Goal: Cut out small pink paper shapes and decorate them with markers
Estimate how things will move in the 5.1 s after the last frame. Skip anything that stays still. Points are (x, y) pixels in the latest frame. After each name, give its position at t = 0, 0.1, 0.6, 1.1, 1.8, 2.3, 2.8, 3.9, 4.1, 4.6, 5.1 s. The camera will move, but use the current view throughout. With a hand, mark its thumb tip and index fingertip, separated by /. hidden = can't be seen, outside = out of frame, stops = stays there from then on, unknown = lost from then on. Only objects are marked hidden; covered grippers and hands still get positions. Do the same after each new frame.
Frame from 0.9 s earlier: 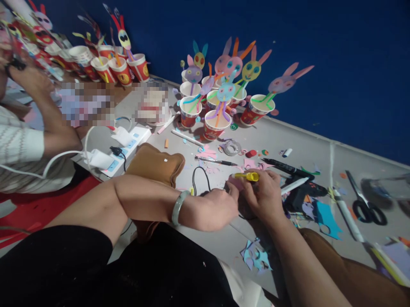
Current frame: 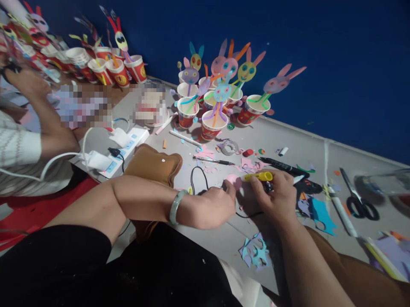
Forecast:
yellow glue stick: (259, 177) (256, 179) (252, 179) (256, 181) (253, 179) (258, 180) (255, 181) (243, 178) (241, 178) (243, 179) (258, 180)
right hand: (251, 178)/(255, 175) (250, 179)/(254, 178) (244, 180)/(247, 179) (248, 180)/(251, 178) (245, 180)/(249, 178) (248, 180)/(252, 178) (247, 180)/(250, 178) (237, 180)/(239, 175) (236, 180)/(238, 175) (236, 181)/(237, 175) (253, 180)/(256, 177)

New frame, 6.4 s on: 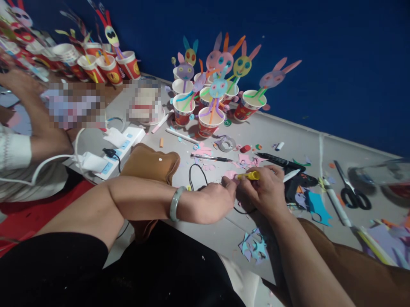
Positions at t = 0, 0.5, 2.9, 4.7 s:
yellow glue stick: (249, 176) (249, 177) (258, 132) (258, 132)
left hand: (223, 196)/(233, 184) (224, 196)/(234, 184) (219, 182)/(224, 185) (214, 190)/(220, 190)
right hand: (242, 177)/(245, 175) (241, 178)/(244, 175) (258, 140)/(274, 131) (237, 178)/(239, 179)

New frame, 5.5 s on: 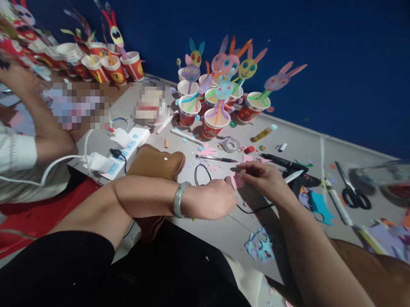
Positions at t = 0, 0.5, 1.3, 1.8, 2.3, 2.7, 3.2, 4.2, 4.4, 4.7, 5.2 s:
small pink paper shape: (235, 181) (236, 182) (236, 181) (237, 180) (236, 181) (239, 182) (237, 185) (238, 184) (237, 185) (238, 184) (243, 178)
left hand: (224, 196)/(229, 194) (224, 201)/(227, 197) (223, 199)/(227, 195) (224, 196)/(230, 192) (225, 199)/(227, 197) (226, 187)/(231, 189) (223, 184)/(230, 186) (225, 183)/(229, 185) (224, 182)/(229, 185) (225, 182)/(231, 184) (242, 186)/(242, 182)
right hand: (238, 173)/(235, 168) (233, 175)/(233, 168) (234, 174)/(232, 166) (244, 170)/(244, 167) (242, 182)/(234, 178) (236, 198)/(236, 202) (207, 198)/(205, 196) (208, 198)/(204, 197) (209, 197)/(204, 199) (210, 199)/(206, 201) (253, 179)/(255, 178)

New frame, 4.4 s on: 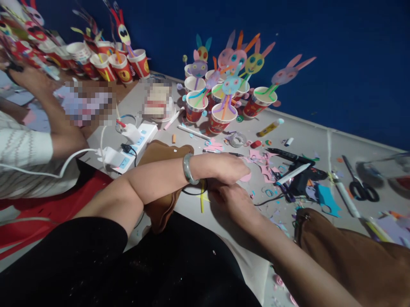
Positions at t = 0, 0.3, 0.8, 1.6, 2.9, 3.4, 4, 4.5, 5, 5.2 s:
small pink paper shape: (245, 177) (246, 177) (251, 170) (257, 167) (244, 172) stops
white marker: (293, 174) (293, 174) (293, 174) (293, 174) (300, 162) (286, 161) stops
left hand: (232, 175)/(237, 178) (233, 175)/(239, 177) (251, 178)/(250, 174) (254, 169)/(253, 173) (240, 197)/(239, 187) (238, 199)/(239, 187) (238, 197)/(239, 186) (236, 197)/(240, 187) stops
right hand: (217, 191)/(212, 192) (218, 192)/(213, 194) (262, 171)/(263, 170) (261, 170)/(261, 174) (251, 172)/(252, 178) (251, 173)/(251, 177) (251, 171)/(254, 173) (259, 183)/(249, 176) stops

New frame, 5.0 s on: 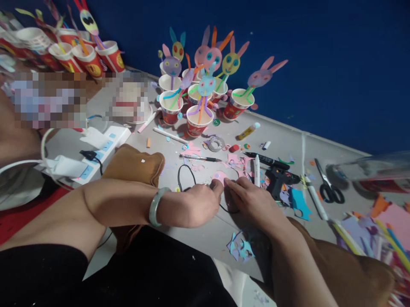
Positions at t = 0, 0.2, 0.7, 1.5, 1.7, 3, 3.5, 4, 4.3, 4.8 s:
right hand: (234, 191)/(225, 180) (234, 192)/(225, 181) (240, 184)/(235, 182) (230, 189)/(219, 179) (234, 187)/(223, 176) (226, 188)/(223, 187) (227, 187)/(225, 188) (235, 188)/(226, 185) stops

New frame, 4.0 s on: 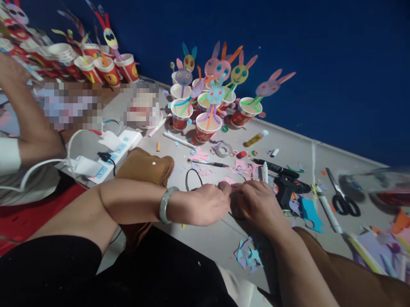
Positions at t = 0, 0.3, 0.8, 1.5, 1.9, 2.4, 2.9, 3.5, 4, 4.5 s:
left hand: (219, 204)/(218, 201) (222, 203)/(224, 195) (223, 204)/(226, 195) (221, 202)/(226, 195) (221, 200)/(226, 194) (222, 202)/(226, 195) (221, 200)/(226, 194) (220, 201)/(226, 194) (254, 179)/(262, 163) (216, 242)/(226, 245)
right hand: (242, 194)/(233, 190) (242, 194)/(233, 190) (241, 194)/(233, 192) (241, 194)/(234, 192) (241, 194)/(234, 192) (240, 193)/(235, 192) (243, 194)/(236, 194) (242, 193)/(237, 194) (270, 182)/(287, 178) (357, 190)/(369, 202)

